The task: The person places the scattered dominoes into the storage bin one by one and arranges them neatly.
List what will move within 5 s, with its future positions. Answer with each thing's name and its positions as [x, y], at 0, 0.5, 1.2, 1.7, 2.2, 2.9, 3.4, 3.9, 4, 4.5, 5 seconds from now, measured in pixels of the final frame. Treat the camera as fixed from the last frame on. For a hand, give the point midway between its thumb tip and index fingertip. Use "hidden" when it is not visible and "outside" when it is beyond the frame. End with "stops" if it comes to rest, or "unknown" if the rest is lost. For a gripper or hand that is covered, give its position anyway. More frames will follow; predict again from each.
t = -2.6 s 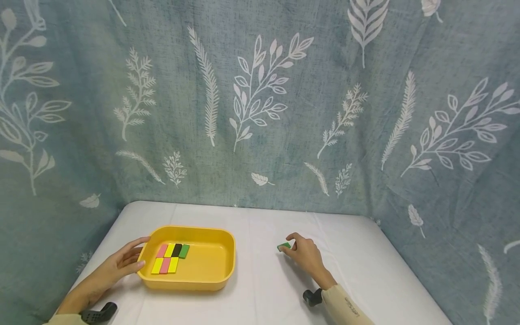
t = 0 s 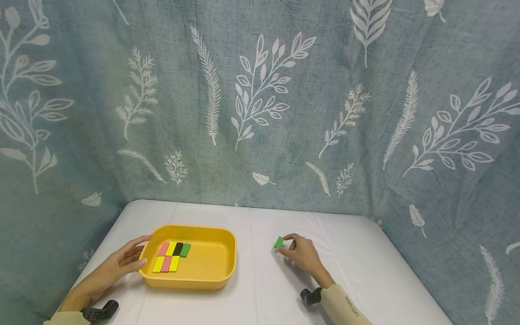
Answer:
green domino: [279, 243] [273, 240] [261, 239] [252, 238] [240, 239] [221, 242] [211, 246] [202, 250] [200, 251] [191, 258] [185, 262]
right hand: [286, 241] [280, 239] [268, 238] [260, 237] [249, 237] [230, 241] [221, 244] [212, 248] [210, 249] [202, 255] [196, 258]

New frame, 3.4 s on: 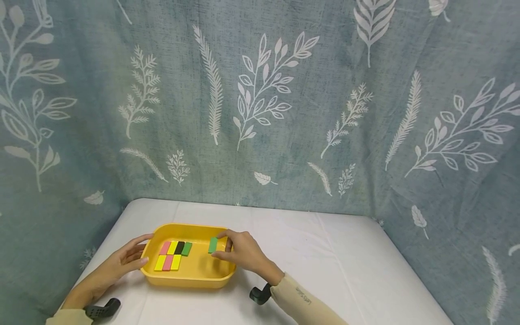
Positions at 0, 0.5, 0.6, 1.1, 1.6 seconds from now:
green domino: [213, 246] [204, 249] [201, 251] [193, 258] [187, 261]
right hand: [222, 243] [213, 247] [212, 248] [204, 254] [197, 258]

